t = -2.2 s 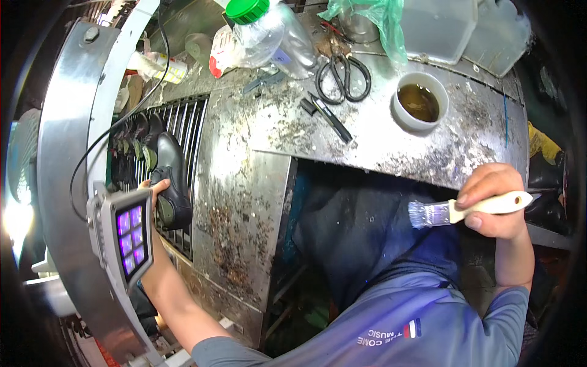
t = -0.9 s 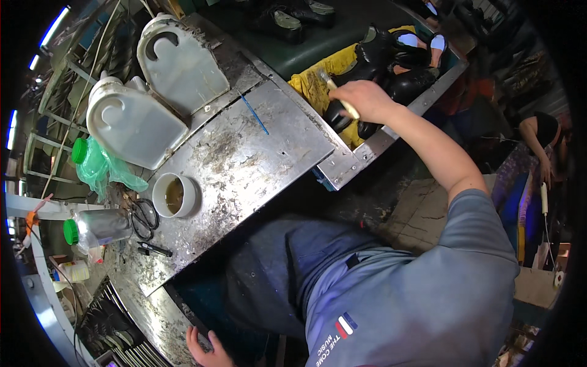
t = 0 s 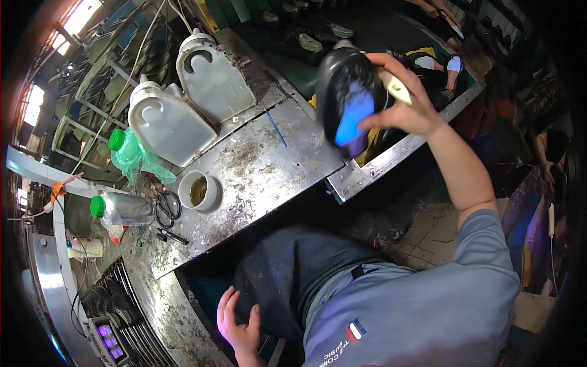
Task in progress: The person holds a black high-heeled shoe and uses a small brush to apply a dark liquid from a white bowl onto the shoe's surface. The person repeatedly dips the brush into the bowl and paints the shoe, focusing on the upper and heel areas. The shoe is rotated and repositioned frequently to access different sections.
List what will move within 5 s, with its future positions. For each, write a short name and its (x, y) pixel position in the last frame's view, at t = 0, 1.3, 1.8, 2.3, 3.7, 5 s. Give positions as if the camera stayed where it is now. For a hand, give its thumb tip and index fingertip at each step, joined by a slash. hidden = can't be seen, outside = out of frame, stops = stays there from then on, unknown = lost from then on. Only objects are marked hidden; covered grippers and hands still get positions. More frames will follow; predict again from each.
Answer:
small brush with cream handle: (393, 84) (181, 172) (201, 173) (220, 274) (235, 313) (229, 324)
black leather shoe: (349, 101) (264, 347) (257, 358) (248, 355) (243, 354) (242, 346)
left hand: (258, 309)/(234, 293) (264, 344)/(264, 327) (241, 354)/(222, 358) (240, 364)/(230, 361) (235, 363)/(228, 359) (245, 348)/(211, 340)
right hand: (361, 126)/(358, 62) (178, 185)/(178, 175) (195, 179)/(192, 170) (224, 287)/(212, 279) (238, 332)/(230, 331) (228, 336)/(213, 335)

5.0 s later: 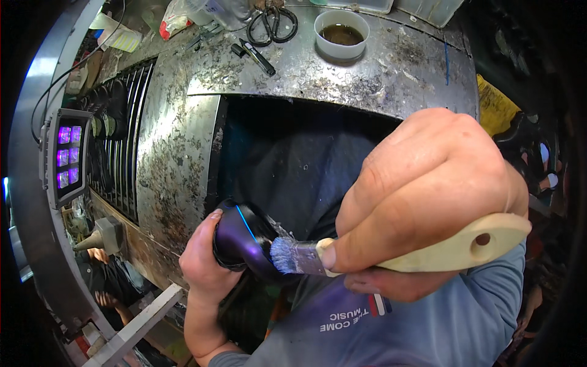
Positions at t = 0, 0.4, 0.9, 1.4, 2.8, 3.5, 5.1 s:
small brush with cream handle: (394, 254) (390, 239) (360, 210) (340, 212) (354, 27) (369, 27) (358, 248)
black leather shoe: (249, 241) (257, 237) (257, 224) (257, 228) (270, 234) (263, 232) (251, 235)
left hand: (249, 244)/(217, 213) (277, 262)/(239, 219) (288, 277)/(250, 228) (275, 268)/(257, 225) (237, 243)/(254, 218) (236, 239)/(251, 214) (219, 235)/(240, 214)
right hand: (348, 266)/(336, 259) (327, 256)/(317, 230) (310, 216)/(296, 199) (306, 218)/(292, 205) (345, 27)/(345, 21) (357, 28)/(357, 20) (335, 245)/(342, 232)

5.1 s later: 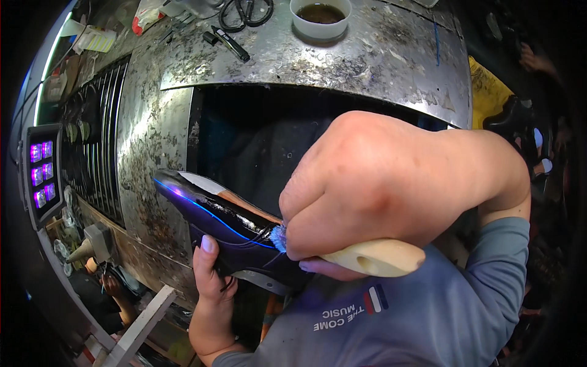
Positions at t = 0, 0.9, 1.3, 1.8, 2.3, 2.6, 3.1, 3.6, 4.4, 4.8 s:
small brush with cream handle: (344, 252) (381, 286) (403, 293) (389, 182) outside (337, 2) outside (287, 121) (260, 249) (271, 233)
black leather shoe: (234, 234) (229, 219) (239, 217) (259, 225) (253, 217) (248, 216) (242, 217) (242, 220) (212, 251) (218, 255)
left hand: (200, 237)/(221, 212) (197, 223)/(221, 195) (213, 212)/(240, 187) (247, 207)/(281, 189) (271, 207)/(297, 194) (273, 207)/(297, 190) (260, 213)/(287, 189) (259, 216)/(287, 193) (264, 219)/(274, 214) (264, 223)/(266, 228)
right hand: (318, 250)/(324, 236) (349, 265)/(360, 225) (344, 269)/(342, 241) (338, 221)/(316, 192) (343, 3)/outside (328, 11)/(329, 1) outside (250, 143)/(244, 132) (230, 253)/(250, 228) (257, 241)/(269, 227)

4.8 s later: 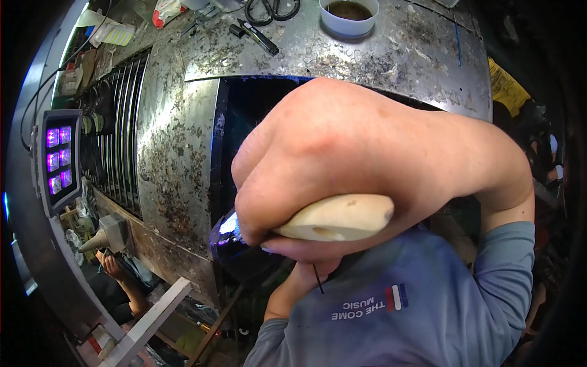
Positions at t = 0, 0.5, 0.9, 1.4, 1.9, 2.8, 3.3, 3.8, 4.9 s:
small brush with cream handle: (312, 223) (312, 214) (311, 179) (359, 83) (412, 79) (475, 80) (522, 149) hidden outside
black leather shoe: (243, 248) (249, 252) (252, 247) (231, 229) (120, 134) (115, 102) stops
black leather shoe: hidden hidden hidden hidden hidden (533, 118) (516, 137) hidden (297, 228)
left hand: (291, 216)/(294, 221) (291, 215)/(286, 231) (299, 218)/(317, 214) (191, 246)/(219, 205) (117, 140)/(109, 141) (115, 110)/(102, 113) (209, 161)/(185, 145) (357, 204)/(356, 170) (276, 254)/(292, 194)
right hand: (298, 231)/(309, 217) (300, 240)/(286, 232) (306, 208)/(290, 201) (352, 105)/(335, 84) (414, 96)/(403, 73) (459, 78)/(453, 59) (486, 144)/(523, 140) unknown

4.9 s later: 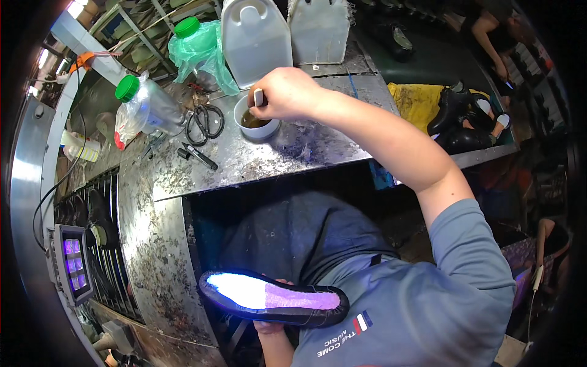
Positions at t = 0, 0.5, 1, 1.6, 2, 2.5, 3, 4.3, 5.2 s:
small brush with cream handle: (258, 101) (262, 98) (273, 94) (262, 247) (250, 258) (267, 262) (295, 271) (301, 277) (277, 268)
black leather shoe: (273, 298) (270, 300) (263, 314) (251, 319) (251, 321) (249, 320) (244, 313) (244, 308) (233, 301)
left hand: (265, 323)/(263, 275) (265, 319)/(255, 283) (243, 314)/(223, 310) (247, 331)/(248, 324) (251, 336)/(251, 327) (248, 334)/(248, 327) (235, 322)/(236, 314) (256, 317)/(219, 292) (268, 332)/(240, 294)
right hand: (257, 111)/(257, 104) (253, 109)/(253, 100) (262, 105)/(257, 96) (254, 270)/(242, 258) (241, 279)/(236, 269) (261, 288)/(254, 285) (283, 297)/(275, 294) (274, 294)/(259, 292) (254, 281)/(243, 278)

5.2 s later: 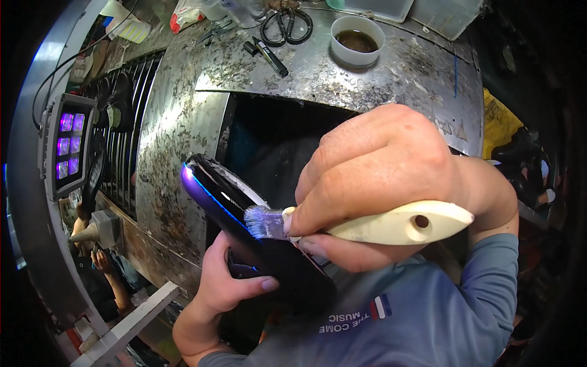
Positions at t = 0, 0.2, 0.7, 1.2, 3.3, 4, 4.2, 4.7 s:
small brush with cream handle: (356, 227) (351, 225) (344, 229) (388, 30) (351, 253) (379, 262) (393, 264) (414, 281)
black leather shoe: (252, 234) (253, 235) (260, 240) (269, 246) (257, 242) (253, 242) (253, 244) (261, 238)
left hand: (277, 284)/(260, 225) (272, 277)/(260, 222) (250, 255)/(264, 220) (235, 252)/(257, 221) (236, 244)/(253, 217) (215, 236)/(238, 214) (209, 226)/(238, 204) (221, 220)/(254, 195)
right hand: (313, 230)/(304, 223) (314, 232)/(306, 223) (314, 237)/(307, 227) (365, 35)/(361, 21) (326, 253)/(319, 244) (347, 267)/(357, 249) (349, 275)/(368, 252) (372, 271)/(375, 249)

